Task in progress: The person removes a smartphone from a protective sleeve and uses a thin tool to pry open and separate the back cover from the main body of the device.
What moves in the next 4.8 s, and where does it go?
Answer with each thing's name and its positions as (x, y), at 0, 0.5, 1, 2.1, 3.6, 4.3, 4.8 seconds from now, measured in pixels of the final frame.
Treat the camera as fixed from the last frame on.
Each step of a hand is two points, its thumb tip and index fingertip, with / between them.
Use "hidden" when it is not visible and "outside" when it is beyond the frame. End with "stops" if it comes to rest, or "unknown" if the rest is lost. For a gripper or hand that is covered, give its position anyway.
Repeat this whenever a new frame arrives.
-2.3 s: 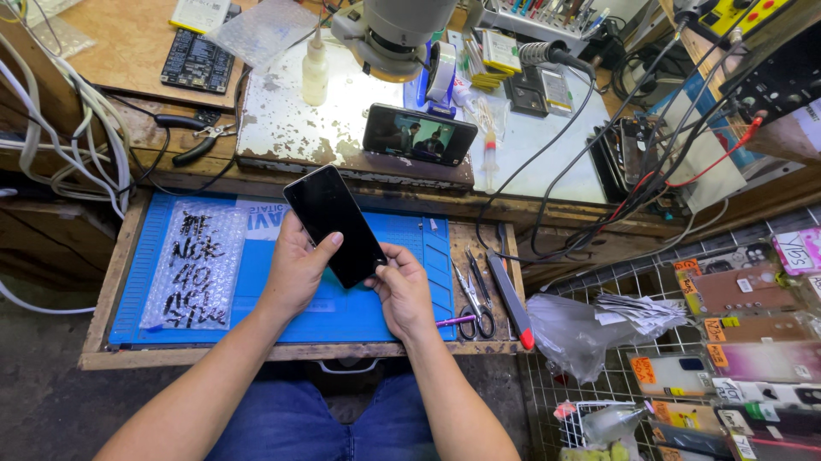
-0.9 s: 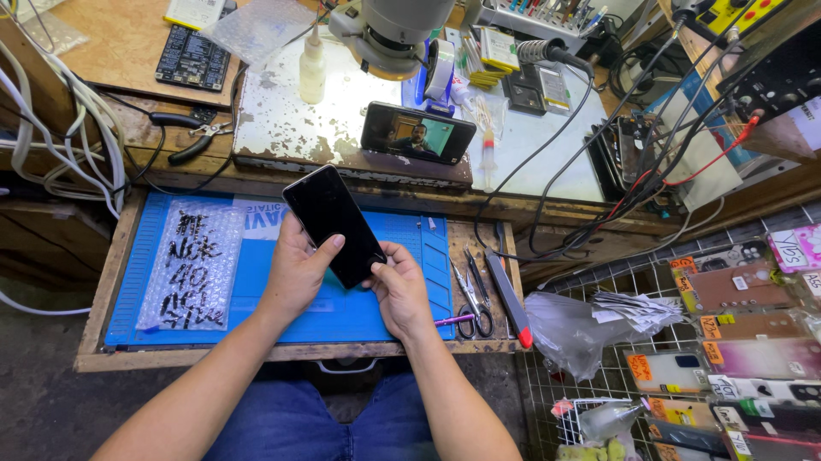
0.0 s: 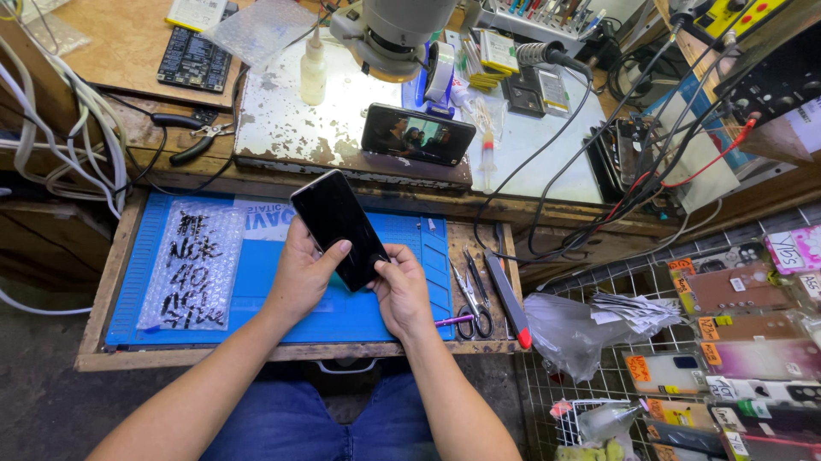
right hand: (378, 261)/(379, 249) (384, 257)/(384, 251) (382, 259)/(382, 251) (374, 259)/(374, 252) (384, 250)/(382, 245) (389, 252)/(386, 255) (392, 251)/(390, 254)

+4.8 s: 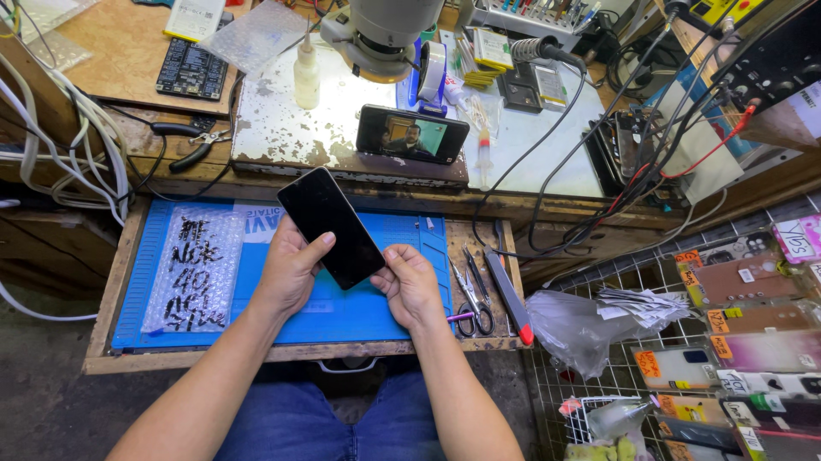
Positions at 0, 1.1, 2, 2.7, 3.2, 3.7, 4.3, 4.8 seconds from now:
black smartphone with dark screen: (331, 228) (297, 211) (328, 229) (381, 262) (332, 227) stops
left hand: (333, 235)/(323, 208) (298, 218)/(284, 194) (331, 240)/(319, 211) (346, 259)/(359, 244) (341, 244)/(331, 219) (344, 249)/(331, 223) (346, 249)/(334, 222) (347, 254)/(337, 225)
right hand: (390, 250)/(388, 253) (456, 296)/(458, 285) (471, 327)/(476, 311) (428, 227)/(427, 212) (384, 262)/(375, 245) (380, 267)/(369, 257) (384, 263)/(373, 260) (384, 265)/(375, 261)

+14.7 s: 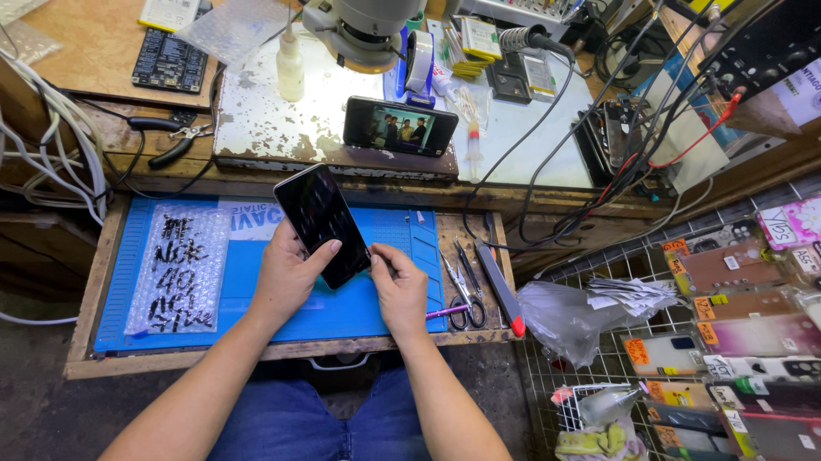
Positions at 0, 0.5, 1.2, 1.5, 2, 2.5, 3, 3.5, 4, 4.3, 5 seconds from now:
black smartphone with dark screen: (323, 225) (326, 230) (322, 225) (323, 225) (325, 228) (327, 229) (330, 228) (329, 230) (330, 234) (346, 255) (349, 253)
left hand: (336, 244)/(325, 216) (339, 250)/(329, 225) (334, 245)/(324, 219) (336, 245)/(326, 217) (331, 241)/(326, 216) (332, 242)/(330, 215) (336, 246)/(333, 215) (334, 247)/(332, 214) (336, 248)/(333, 215) (349, 268)/(355, 235) (351, 266)/(356, 235)
right hand: (372, 257)/(369, 247) (371, 257)/(371, 254) (382, 250)/(374, 249) (372, 254)/(369, 251) (381, 253)/(375, 256) (383, 256)/(379, 259) (382, 256)/(379, 260) (377, 261)/(373, 265) (386, 265)/(385, 255) (439, 349)/(430, 342) (503, 378)/(503, 368)

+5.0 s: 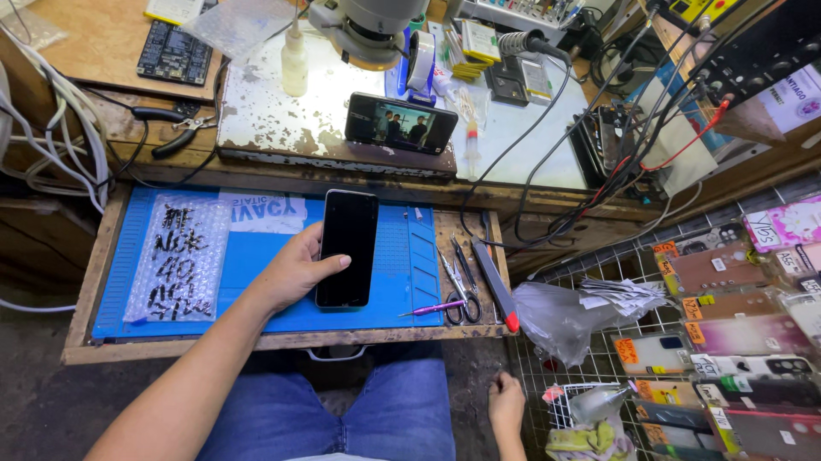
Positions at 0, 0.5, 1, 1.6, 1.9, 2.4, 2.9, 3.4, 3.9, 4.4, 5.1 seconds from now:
left hand: (348, 261)/(354, 231) (346, 250)/(351, 225) (351, 263)/(358, 233) (356, 270)/(359, 236) (355, 271)/(360, 235) (356, 268)/(360, 236) (355, 265)/(361, 242) (355, 266)/(356, 244) stops
right hand: (494, 376)/(494, 367) (559, 326)/(562, 321) (383, 234)/(383, 208) (382, 228)/(379, 217) (380, 226)/(379, 218) (380, 229)/(379, 219) (378, 223)/(376, 211) (381, 225)/(387, 222) (380, 222)/(387, 225) stops

